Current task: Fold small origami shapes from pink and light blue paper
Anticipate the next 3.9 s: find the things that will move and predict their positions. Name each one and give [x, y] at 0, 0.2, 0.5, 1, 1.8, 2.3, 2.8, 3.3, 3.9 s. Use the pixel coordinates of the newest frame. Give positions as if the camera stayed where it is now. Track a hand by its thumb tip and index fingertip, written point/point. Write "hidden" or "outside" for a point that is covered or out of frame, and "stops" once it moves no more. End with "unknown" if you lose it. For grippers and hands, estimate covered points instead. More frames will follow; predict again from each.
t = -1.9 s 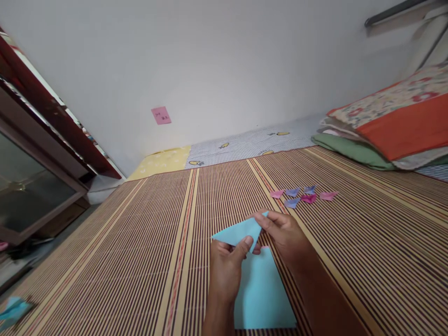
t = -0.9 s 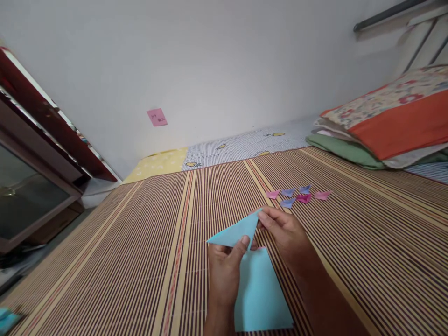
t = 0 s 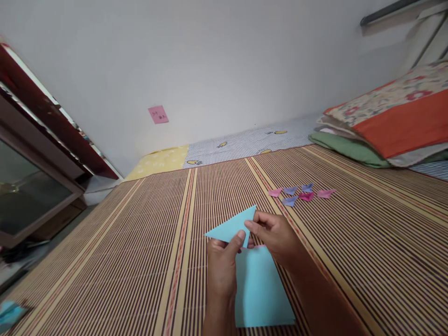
folded light blue paper: [235, 227] [235, 227] [240, 230] [229, 225] [235, 228] [242, 231] [246, 245] [245, 250] [240, 239]
left hand: [245, 230]/[245, 236] [245, 230]/[246, 232] [252, 232]/[250, 236] [238, 228]/[235, 226] [245, 231]/[244, 232] [252, 236]/[252, 236] [256, 249]/[255, 253] [229, 229]/[233, 239] [235, 234]/[237, 240]
right hand: [244, 221]/[254, 233] [245, 221]/[254, 235] [255, 212]/[257, 222] [245, 224]/[248, 234] [252, 221]/[258, 230] [259, 210]/[264, 221] [252, 240]/[256, 249] [247, 241]/[253, 249] [249, 226]/[248, 234]

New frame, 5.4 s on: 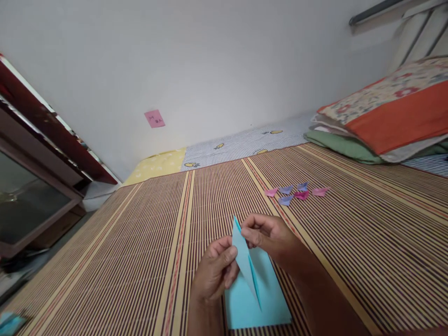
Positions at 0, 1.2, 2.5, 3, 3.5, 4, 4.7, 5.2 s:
folded light blue paper: [244, 258] [239, 237] [219, 234] [216, 242] [213, 246] [219, 250] [223, 259] [227, 262]
left hand: [237, 246]/[244, 250] [233, 234]/[233, 241] [214, 240]/[215, 219] [211, 243]/[197, 223] [216, 239]/[208, 227] [213, 241]/[211, 235] [215, 241]/[214, 233] [220, 245]/[221, 233]
right hand: [240, 229]/[244, 238] [243, 238]/[245, 244] [233, 233]/[222, 229] [232, 239]/[220, 236] [226, 241]/[217, 241] [229, 243]/[216, 228] [228, 267]/[218, 234] [241, 257]/[220, 236]

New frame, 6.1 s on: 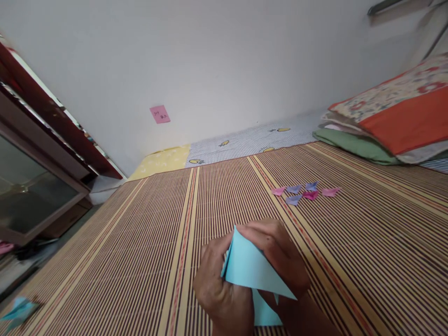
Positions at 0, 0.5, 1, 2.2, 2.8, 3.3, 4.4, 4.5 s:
folded light blue paper: [251, 265] [241, 258] [230, 243] [220, 235] [238, 242] [250, 243] [240, 234] [237, 231]
left hand: [234, 250]/[237, 238] [239, 248]/[239, 241] [223, 238]/[225, 231] [220, 227]/[212, 220] [232, 230]/[230, 234] [233, 232]/[233, 260] [240, 232]/[246, 233] [238, 229]/[244, 230]
right hand: [255, 254]/[238, 230] [253, 248]/[236, 237] [247, 234]/[230, 223] [242, 222]/[231, 218] [243, 218]/[254, 239] [248, 217]/[254, 233] [247, 226]/[252, 234] [246, 227]/[247, 228]

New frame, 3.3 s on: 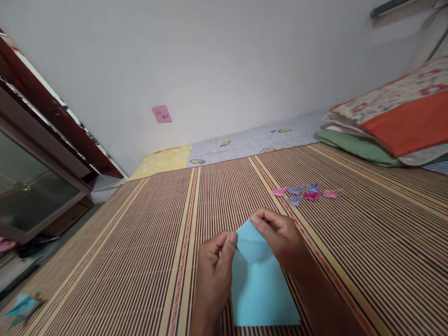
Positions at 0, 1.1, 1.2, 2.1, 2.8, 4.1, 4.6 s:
folded light blue paper: [252, 243] [241, 233] [238, 230] [232, 230] [232, 230] [240, 230] [244, 237]
left hand: [235, 232]/[235, 260] [242, 232]/[248, 233] [240, 229]/[245, 230] [239, 230]/[236, 226] [242, 231]/[239, 227] [242, 229]/[247, 225] [244, 233]/[249, 231]
right hand: [250, 217]/[255, 233] [248, 226]/[253, 234] [247, 227]/[249, 228] [251, 223]/[248, 225] [249, 226]/[249, 232] [250, 224]/[247, 226] [251, 226]/[252, 230]

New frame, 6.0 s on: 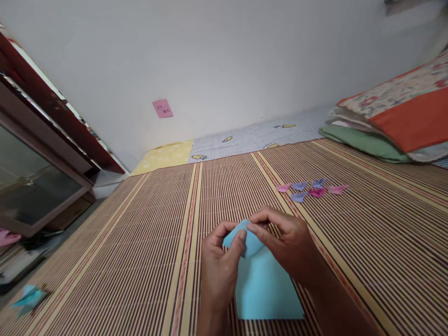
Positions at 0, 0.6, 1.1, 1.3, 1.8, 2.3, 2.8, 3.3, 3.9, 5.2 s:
folded light blue paper: [246, 239] [247, 239] [249, 241] [250, 235] [250, 244] [248, 235] [258, 236] [257, 244] [258, 259] [239, 236]
left hand: [247, 230]/[246, 236] [239, 226]/[240, 218] [249, 230]/[241, 226] [258, 236]/[251, 233] [256, 242]/[249, 248] [252, 237]/[251, 230] [254, 243]/[249, 248] [242, 232]/[237, 251] [263, 251]/[261, 258] [240, 230]/[241, 228]
right hand: [249, 224]/[250, 230] [250, 220]/[249, 224] [252, 219]/[253, 226] [257, 214]/[257, 221] [253, 226]/[259, 236] [254, 220]/[260, 231] [263, 216]/[267, 229] [261, 225]/[266, 237] [250, 238]/[258, 247] [244, 232]/[256, 246]

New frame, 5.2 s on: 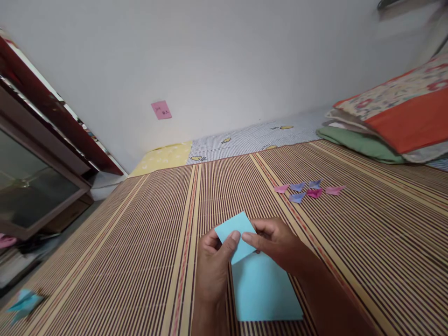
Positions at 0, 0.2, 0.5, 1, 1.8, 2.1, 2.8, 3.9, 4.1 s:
folded light blue paper: [237, 237] [232, 234] [229, 231] [242, 243] [240, 238] [228, 230] [228, 226] [238, 231] [240, 231]
left hand: [238, 231]/[240, 229] [232, 227]/[234, 227] [228, 224]/[229, 226] [241, 236]/[243, 235] [238, 230]/[238, 228] [227, 223]/[226, 224] [226, 223]/[225, 229] [240, 227]/[240, 232] [241, 228]/[241, 227]
right hand: [242, 233]/[254, 247] [243, 232]/[256, 246] [243, 235]/[255, 245] [245, 250]/[252, 259] [251, 212]/[256, 233] [237, 229]/[247, 244] [232, 244]/[243, 255] [250, 213]/[253, 228] [251, 210]/[256, 225]

